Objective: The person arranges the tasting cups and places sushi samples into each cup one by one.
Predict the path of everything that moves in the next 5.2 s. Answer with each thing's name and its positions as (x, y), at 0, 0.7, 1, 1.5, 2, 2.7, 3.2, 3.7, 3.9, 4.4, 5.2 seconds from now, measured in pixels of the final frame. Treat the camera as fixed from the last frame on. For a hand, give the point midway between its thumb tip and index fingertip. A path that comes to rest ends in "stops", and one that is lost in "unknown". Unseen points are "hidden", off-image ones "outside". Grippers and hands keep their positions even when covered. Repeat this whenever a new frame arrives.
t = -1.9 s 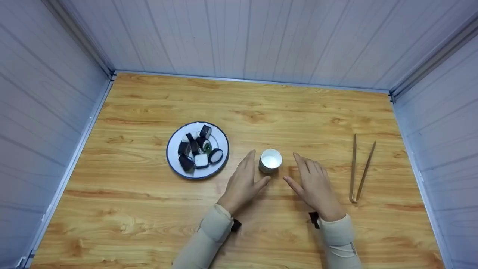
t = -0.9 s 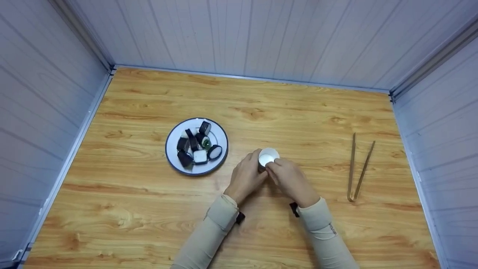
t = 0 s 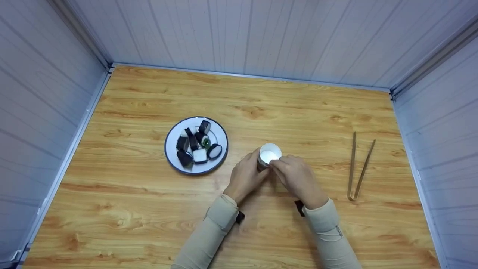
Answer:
white paper cup with red pattern: (270, 155) (270, 128) (261, 114) (248, 113) stops
white paper cup with light green pattern: hidden (268, 158) (268, 158) (268, 158) (268, 158) (268, 158) (268, 158) (268, 158) (269, 157) (270, 154) (272, 121)
right hand: (269, 165) (269, 137) (260, 123) (248, 120) (250, 118) (273, 142) (268, 162) (268, 168) (269, 167) (271, 163) (273, 129)

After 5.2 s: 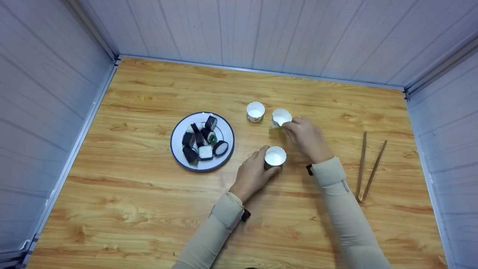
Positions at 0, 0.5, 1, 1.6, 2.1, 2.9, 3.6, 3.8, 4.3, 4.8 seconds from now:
white paper cup with pale blue pattern: (275, 157) (275, 157) (275, 157) (275, 157) (275, 157) (275, 157) (275, 156) (275, 156) (276, 155) (281, 148)
right hand: (281, 127) (279, 120) (276, 120) (284, 132) (281, 158) (276, 166) (276, 166) (277, 166) (278, 164) (283, 157)

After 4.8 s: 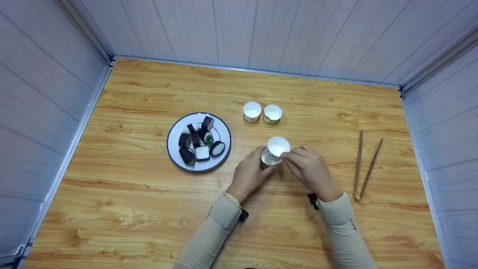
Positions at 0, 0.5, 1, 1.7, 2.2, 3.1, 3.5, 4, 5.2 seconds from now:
white paper cup with pale blue pattern: (278, 148) (294, 124) (294, 117) stops
white paper cup with red pattern: hidden (272, 157) (272, 157) (272, 157) (272, 157) (272, 156) (272, 156) (273, 155) (314, 124)
right hand: (280, 156) (292, 132) (293, 123) (295, 122) (292, 143) (274, 163) (275, 164) (275, 163) (313, 131)

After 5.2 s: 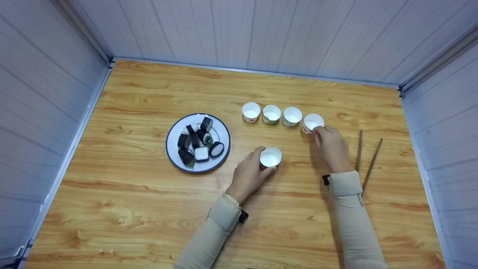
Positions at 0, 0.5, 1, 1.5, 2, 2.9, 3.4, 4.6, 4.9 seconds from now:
green paper cup with white interior: (270, 158) (270, 158) (270, 158) (270, 158) (270, 158) (271, 157) (272, 155) (334, 123) (333, 122)
right hand: (312, 131) (310, 127) (311, 127) (301, 144) (279, 160) (273, 165) (275, 163) (334, 128) (332, 128)

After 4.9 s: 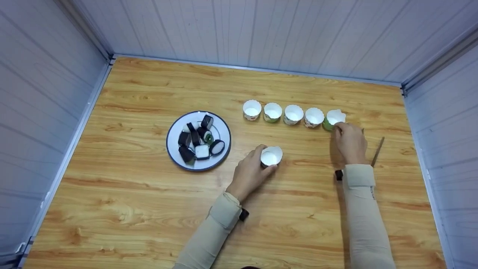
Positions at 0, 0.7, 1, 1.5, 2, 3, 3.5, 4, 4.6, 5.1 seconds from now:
white paper cup with brownish pattern: (271, 156) (271, 156) (271, 156) (271, 156) (271, 157) (271, 155) (273, 154) (271, 133) (253, 130) (252, 129)
right hand: (333, 126) (334, 126) (324, 133) (284, 159) (272, 165) (273, 165) (276, 163) (273, 141) (256, 135) (258, 132)

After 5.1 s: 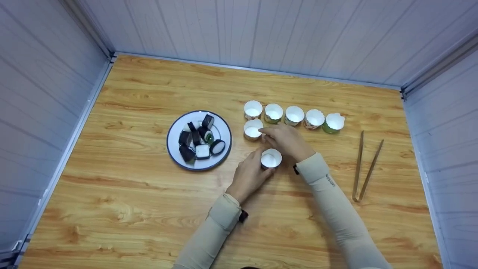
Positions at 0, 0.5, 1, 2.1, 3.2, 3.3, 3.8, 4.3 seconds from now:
white patterned paper cup: (271, 158) (271, 158) (271, 159) (271, 158) (275, 132) stops
right hand: (259, 133) (273, 146) (273, 163) (272, 168) (278, 139) (276, 138) (276, 136) (279, 154)

